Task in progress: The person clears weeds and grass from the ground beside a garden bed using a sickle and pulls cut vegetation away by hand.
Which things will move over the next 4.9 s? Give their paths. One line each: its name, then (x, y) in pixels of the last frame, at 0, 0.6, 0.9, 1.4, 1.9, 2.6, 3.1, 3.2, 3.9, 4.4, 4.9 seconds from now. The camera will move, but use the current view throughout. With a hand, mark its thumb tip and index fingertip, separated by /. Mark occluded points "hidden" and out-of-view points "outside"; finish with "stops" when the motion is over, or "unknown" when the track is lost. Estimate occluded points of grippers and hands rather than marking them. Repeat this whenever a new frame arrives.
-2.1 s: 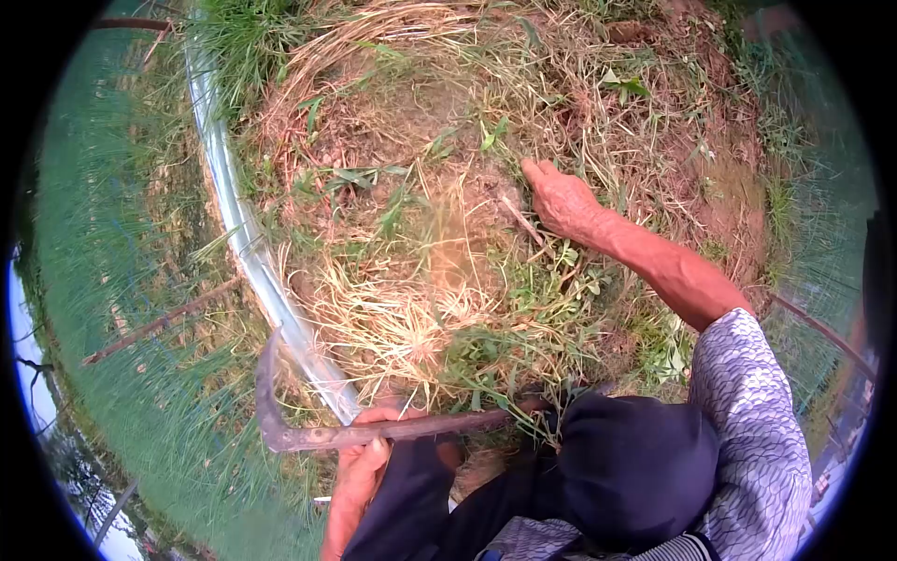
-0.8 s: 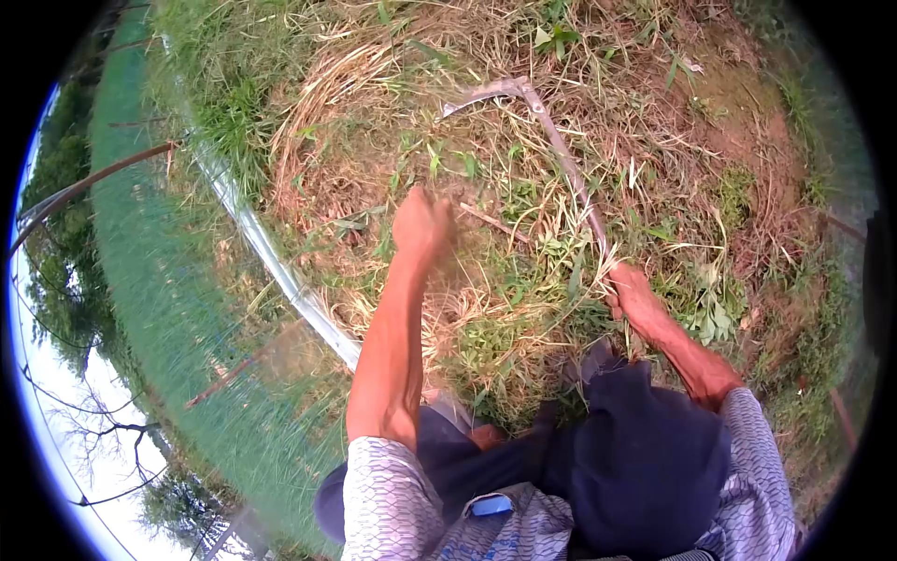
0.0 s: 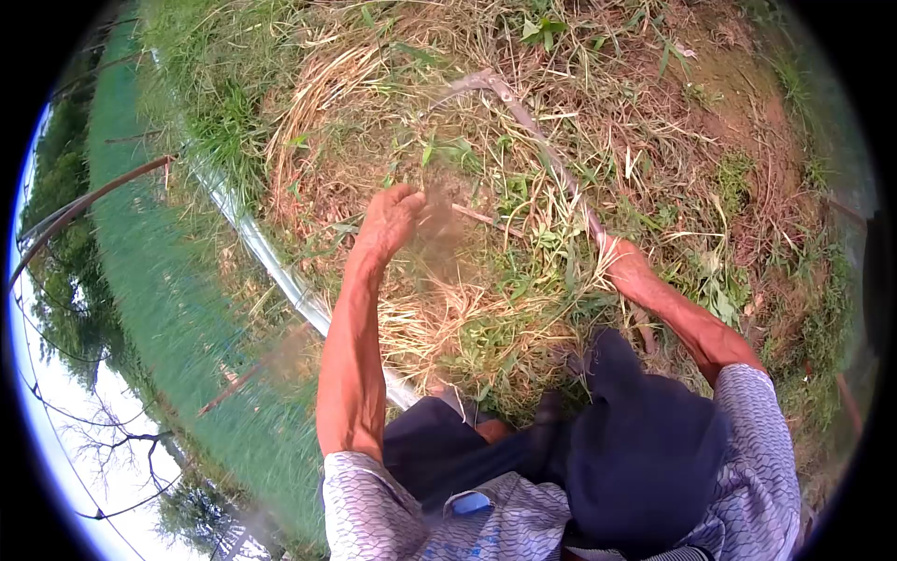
sickle with wooden handle: (549, 154) (551, 161) (607, 118) (586, 108) (572, 86) (543, 128) (569, 195) (607, 220) (544, 182) (553, 220) (542, 202)
left hand: (428, 197)/(427, 200) (416, 208)/(421, 212) (424, 268)/(424, 273) (408, 283)/(399, 296) (400, 281)/(393, 295) (391, 210)/(365, 188) (396, 250)/(391, 249) (401, 281)/(396, 280) (387, 264)/(374, 264) (430, 305)/(420, 306) (408, 289)/(392, 269)
right hand: (603, 257)/(603, 252) (608, 269)/(612, 275) (631, 201)/(620, 230) (613, 191)/(607, 220) (603, 179)/(598, 212) (611, 231)/(621, 242) (639, 285)/(651, 287) (664, 308)/(672, 307) (623, 278)/(636, 275) (639, 298)/(651, 291) (628, 280)/(641, 271)

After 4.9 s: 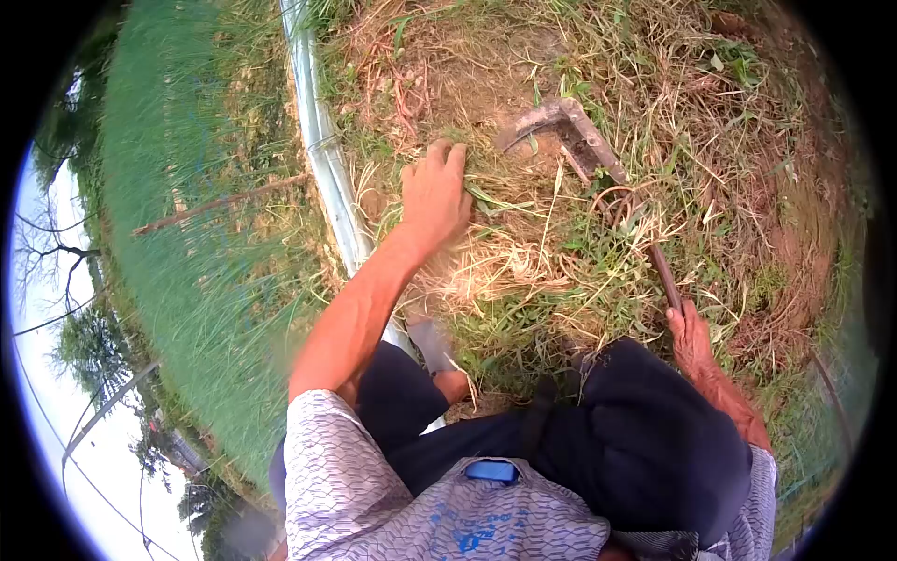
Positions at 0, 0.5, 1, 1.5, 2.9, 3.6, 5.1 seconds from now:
sickle with wooden handle: (631, 194) (636, 149) (533, 48) (618, 223) (573, 181) (541, 198) (567, 132)
tangled pile of dry grass and weeds: (505, 280) (505, 280) (501, 333) (524, 320) (508, 286) stops
left hand: (465, 192)/(459, 162) (450, 127)/(443, 124) (554, 341)/(534, 343) (454, 307)/(455, 264) (406, 188)/(398, 195) (405, 192)/(399, 200) (351, 80)/(338, 89)
right hand: (670, 307)/(677, 306) (656, 286)/(656, 296) (580, 142)/(596, 144) (666, 341)/(678, 338) (625, 304)/(637, 299) (615, 312)/(620, 310) (606, 265)/(624, 266)

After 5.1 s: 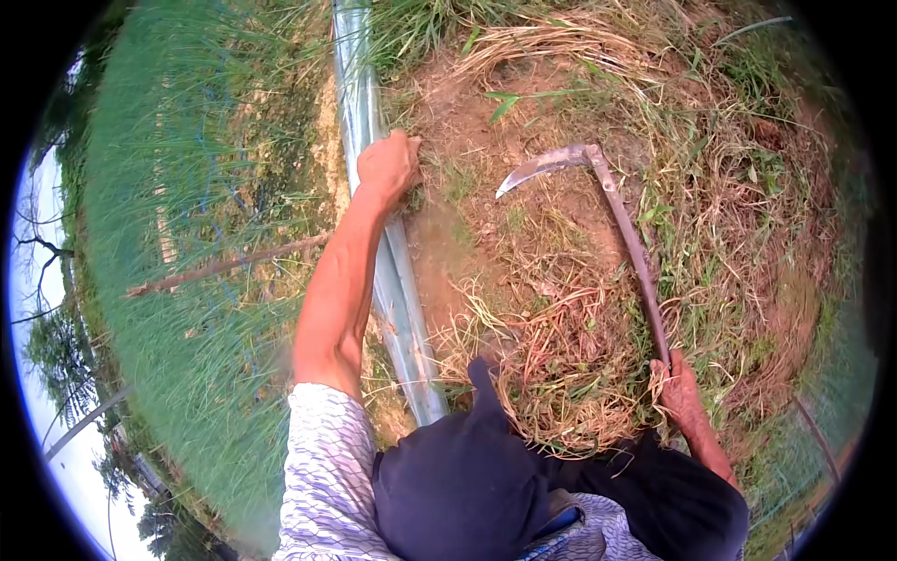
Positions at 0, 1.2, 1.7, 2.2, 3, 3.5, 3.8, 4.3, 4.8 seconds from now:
sickle with wooden handle: (629, 236) (626, 238) (635, 245) (754, 261) (739, 268) (732, 272) (730, 271) (711, 245) (772, 207)
left hand: (421, 144)/(400, 150) (425, 147)/(413, 134) (474, 178)/(453, 182) (640, 135)/(644, 96) (633, 276)/(619, 264) (647, 182)/(636, 172) (654, 187)/(639, 179) (614, 129)/(599, 126) (478, 161)/(459, 156)
right hand: (655, 362)/(666, 359) (646, 359)/(656, 359) (645, 368)/(654, 369) (706, 358)/(699, 364) (698, 360)/(693, 367) (693, 368)/(685, 375) (695, 365)/(687, 374) (691, 338)/(687, 339) (733, 320)/(731, 326)

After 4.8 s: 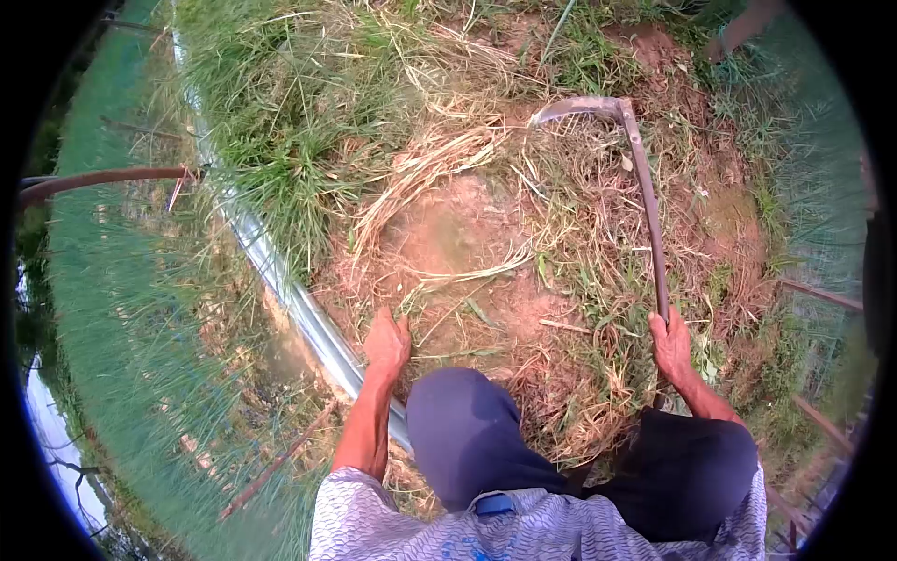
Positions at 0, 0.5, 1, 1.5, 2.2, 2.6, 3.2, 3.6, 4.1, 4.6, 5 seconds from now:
sickle with wooden handle: (648, 196) (583, 181) (657, 381) (706, 296) (644, 181) (723, 384) (594, 128) (507, 162) (529, 124) (531, 133) (537, 138)
bundle of long dry straw: (421, 165) (436, 183) (552, 254) (534, 207) stops
left hand: (405, 318)/(391, 318) (403, 322)/(390, 317) (406, 327)/(391, 320) (402, 322)/(394, 321) (434, 385)/(429, 372) (430, 438)/(429, 423) (421, 424)/(404, 409) (442, 397)/(421, 353) (421, 162)/(419, 133) (415, 187)/(404, 188) (438, 134)/(429, 129)
right hand: (654, 314)/(659, 314) (654, 306)/(665, 301) (664, 499)/(674, 496) (656, 434)/(663, 425) (670, 287)/(676, 276) (724, 469)/(731, 465) (629, 220)/(635, 226) (575, 231)/(580, 233) (574, 227)/(581, 233) (572, 243)/(578, 248) (565, 242)/(572, 247)

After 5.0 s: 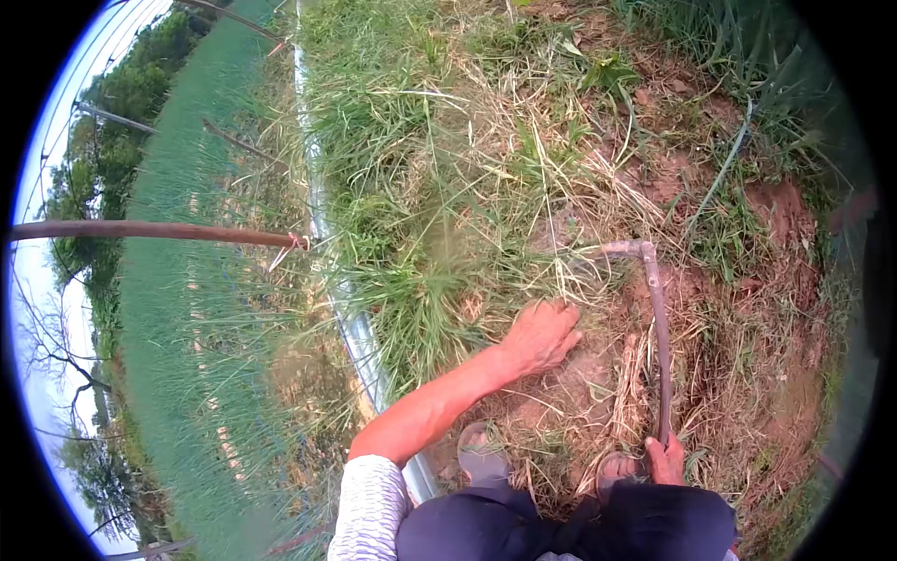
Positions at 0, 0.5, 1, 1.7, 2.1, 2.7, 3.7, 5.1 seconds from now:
sickle with wooden handle: (662, 325) (672, 327) (666, 292) (623, 309) (534, 310) (539, 332) (532, 296) (517, 307)
clump of long green grass: (409, 302) (404, 274) (400, 289) (388, 292) (389, 298) (391, 308) (390, 308) (390, 316)
left hand: (581, 335)/(572, 318) (451, 262)/(451, 237) (447, 282)/(438, 274) (374, 287)/(382, 311) (374, 296)/(384, 318) (377, 308)/(385, 330) (377, 308)/(386, 331) (379, 317)/(388, 341)
right hand: (650, 439)/(653, 440) (667, 446)/(674, 443) (691, 424)/(700, 423) (641, 424)/(646, 424) (562, 407)/(577, 404) (557, 451)/(568, 442) (543, 412)/(555, 416) (541, 411)/(557, 409)

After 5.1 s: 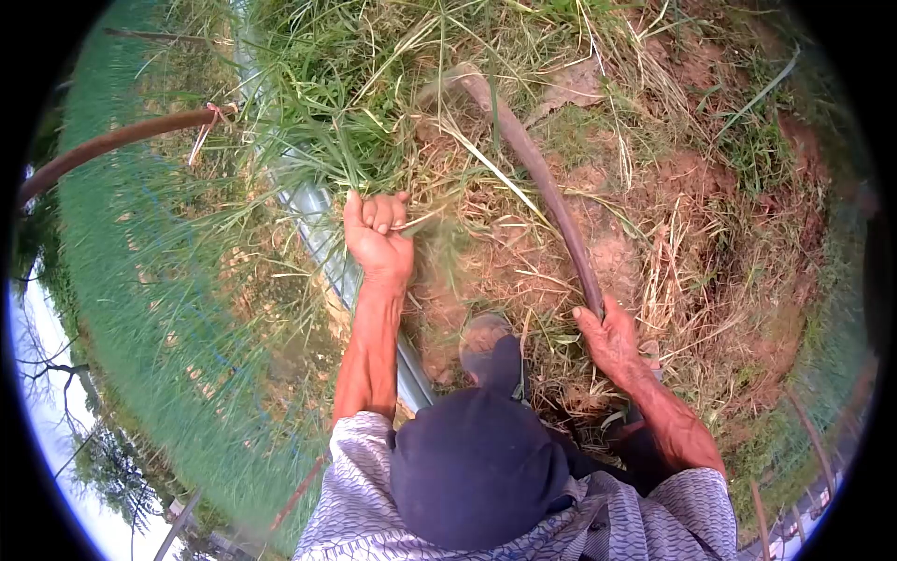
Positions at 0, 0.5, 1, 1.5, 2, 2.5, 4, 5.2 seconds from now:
sickle with wooden handle: (540, 171) (547, 162) (585, 150) (591, 136) (535, 174) (529, 186) (544, 164) (575, 146)
clump of long green grass: (364, 189) (349, 173) (381, 199) (397, 202) (402, 204) (400, 208) (421, 240) (426, 233)
left hand: (348, 193)/(366, 226) (349, 157)/(307, 156) (411, 156)/(374, 172) (412, 167)/(398, 186) (412, 175)/(398, 192) (406, 173)/(392, 189) (404, 205)/(397, 215) (398, 181)/(380, 171)
right hand: (576, 310)/(589, 306) (596, 299)/(602, 296) (589, 308)/(590, 317) (599, 291)/(597, 295) (567, 318)/(571, 325) (566, 330)/(573, 331) (594, 305)/(598, 312) (600, 299)/(600, 309)

